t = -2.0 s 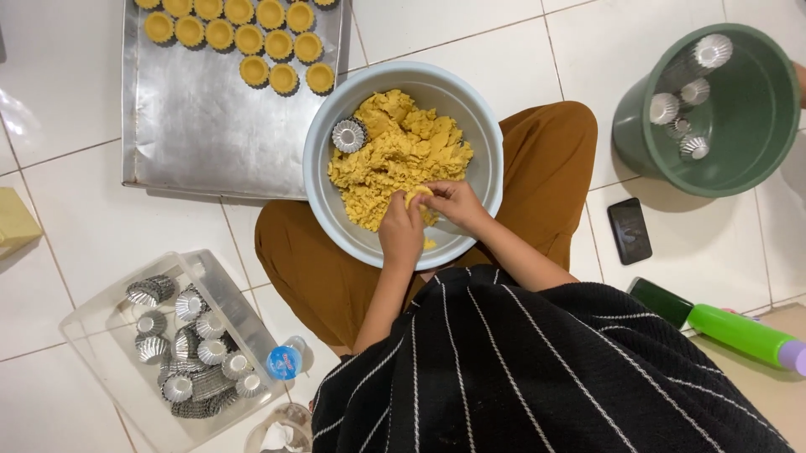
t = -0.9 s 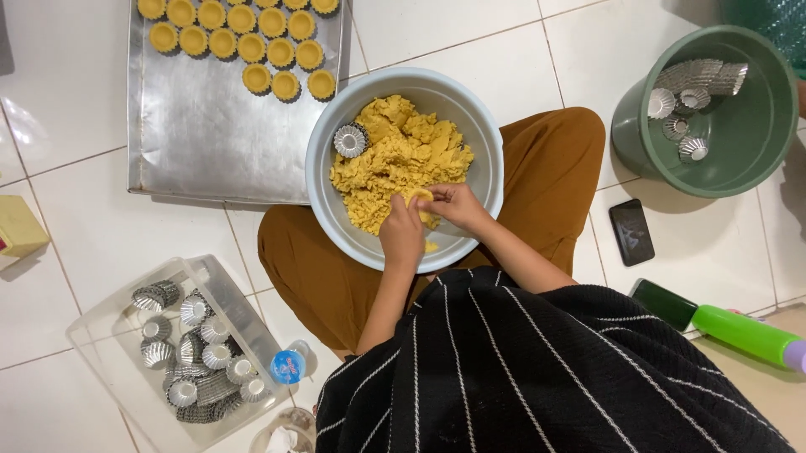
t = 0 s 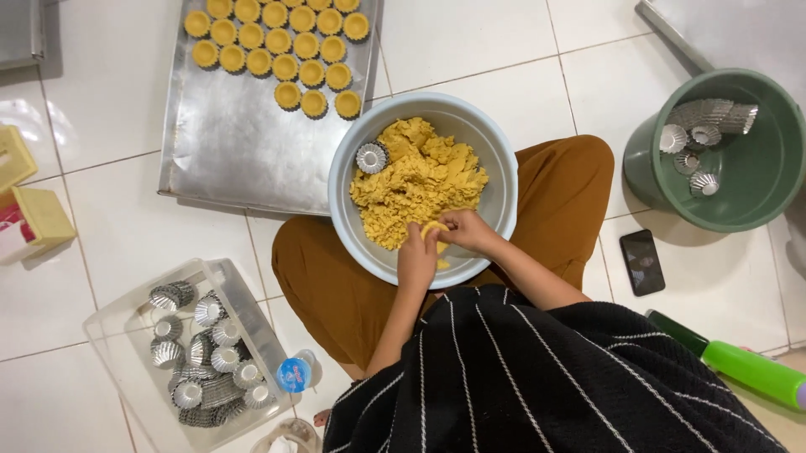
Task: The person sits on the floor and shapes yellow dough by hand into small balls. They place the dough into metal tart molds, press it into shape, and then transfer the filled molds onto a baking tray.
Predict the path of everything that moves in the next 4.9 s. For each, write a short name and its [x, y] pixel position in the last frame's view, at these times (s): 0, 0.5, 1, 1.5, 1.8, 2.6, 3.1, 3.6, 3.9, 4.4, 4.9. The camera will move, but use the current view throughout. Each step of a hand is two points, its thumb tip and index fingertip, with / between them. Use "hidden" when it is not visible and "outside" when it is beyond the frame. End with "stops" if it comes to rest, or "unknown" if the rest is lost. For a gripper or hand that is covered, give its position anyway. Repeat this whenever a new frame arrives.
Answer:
dough-lined fluted tart mold: [433, 233] [432, 244] [429, 233] [415, 226] stops
left hand: [437, 229]/[426, 232] [426, 244]/[421, 250] [425, 232]/[412, 231] [407, 221]/[398, 222] [413, 220]/[401, 223] stops
right hand: [435, 231]/[436, 231] [431, 245]/[432, 242] [426, 231]/[423, 228] [412, 223]/[404, 192] [415, 220]/[408, 191] stops

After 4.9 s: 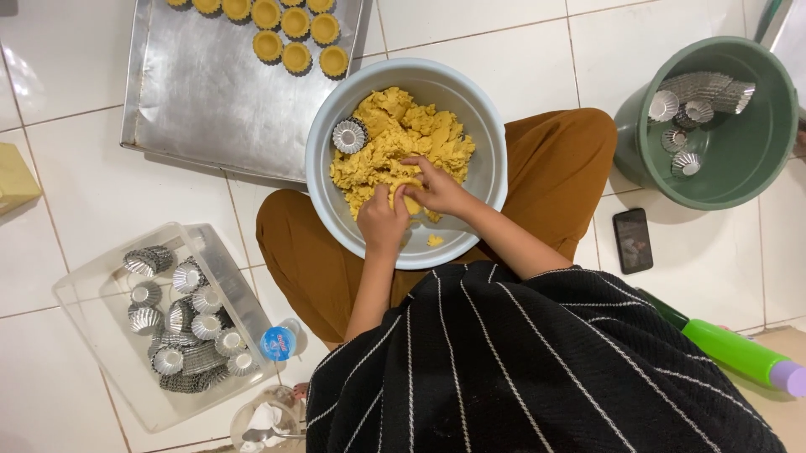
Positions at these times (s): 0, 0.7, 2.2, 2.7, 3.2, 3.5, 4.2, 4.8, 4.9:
dough-lined fluted tart mold: [405, 195] [384, 205] hidden hidden [389, 202] [391, 202] [394, 201] [395, 210] [397, 214]
left hand: [404, 188]/[389, 195] [389, 196]/[383, 186] [399, 203]/[394, 183] [401, 210]/[391, 192] [393, 198]/[394, 187] [396, 195]/[398, 186] [401, 196]/[400, 185] [386, 190]/[397, 180] [365, 193]/[398, 175]
right hand: [404, 187]/[397, 159] [383, 221]/[371, 199] [393, 220]/[384, 226] [400, 238]/[381, 228] [399, 213]/[388, 194] [392, 249]/[372, 220] [418, 178]/[410, 148] [415, 175]/[404, 155] [386, 194]/[370, 180]

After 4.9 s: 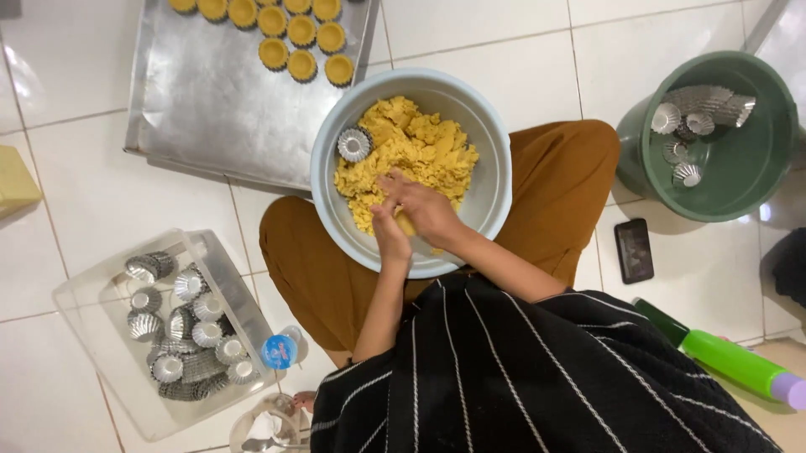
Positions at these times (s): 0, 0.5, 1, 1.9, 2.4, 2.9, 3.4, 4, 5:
dough-lined fluted tart mold: [403, 221] [407, 211] [412, 199] [408, 193] [406, 190] [412, 200] [400, 204] [408, 216] hidden
left hand: [372, 201]/[404, 183] [369, 195]/[405, 172] [398, 180]/[409, 171] [391, 161]/[410, 155] [390, 168]/[401, 164] [395, 172]/[411, 164] [375, 182]/[392, 173] [356, 183]/[391, 166] [339, 180]/[393, 168]
right hand: [394, 202]/[378, 188] [389, 212]/[370, 194] [406, 174]/[388, 146] [404, 185]/[383, 166] [407, 154]/[387, 157] [407, 193]/[390, 150] [403, 191]/[371, 179] [390, 200]/[362, 180] [401, 217]/[364, 191]

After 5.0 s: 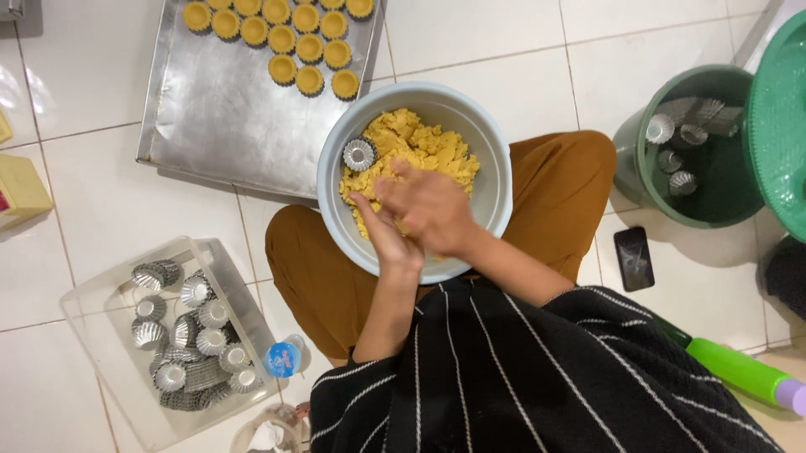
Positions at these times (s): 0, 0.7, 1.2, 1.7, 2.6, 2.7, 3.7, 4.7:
fluted metal tart mold: [359, 155] [359, 155] [364, 152] [366, 155] [381, 205] [382, 208] [379, 206] [394, 213]
left hand: [349, 187]/[400, 177] [302, 140]/[306, 158] [360, 161]/[358, 137] [356, 160]/[357, 148] [359, 196]/[371, 197] [362, 196]/[373, 197] [360, 196]/[371, 194] [346, 196]/[397, 206]
right hand: [409, 221]/[373, 198] [432, 267]/[438, 270] [395, 195]/[400, 148] [423, 188]/[418, 174] [443, 232]/[444, 218] [440, 240]/[444, 224] [442, 262]/[451, 261] [403, 211]/[410, 172]

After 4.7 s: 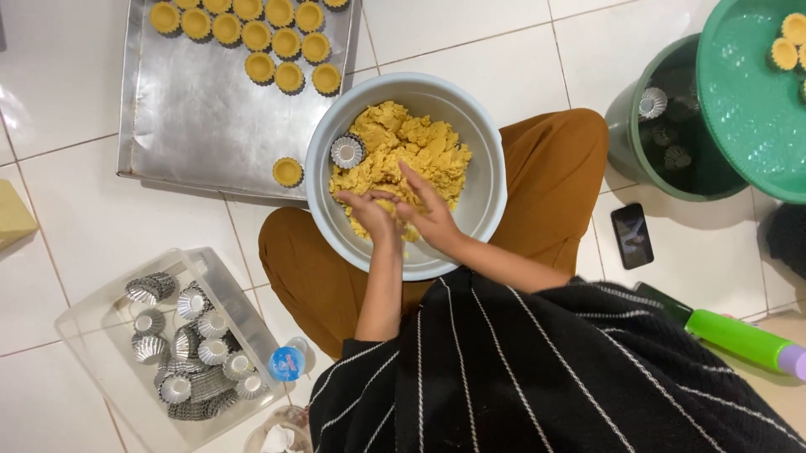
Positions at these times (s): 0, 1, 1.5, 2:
fluted metal tart mold: [384, 208] [402, 196] [406, 194] [408, 198]
small lump of yellow dough: [385, 205] [403, 191] stops
left hand: [335, 192]/[388, 199] [400, 189]/[396, 190] stops
right hand: [394, 205]/[398, 164] [409, 194]/[405, 182] [408, 193]/[405, 186] [407, 199]/[404, 196]

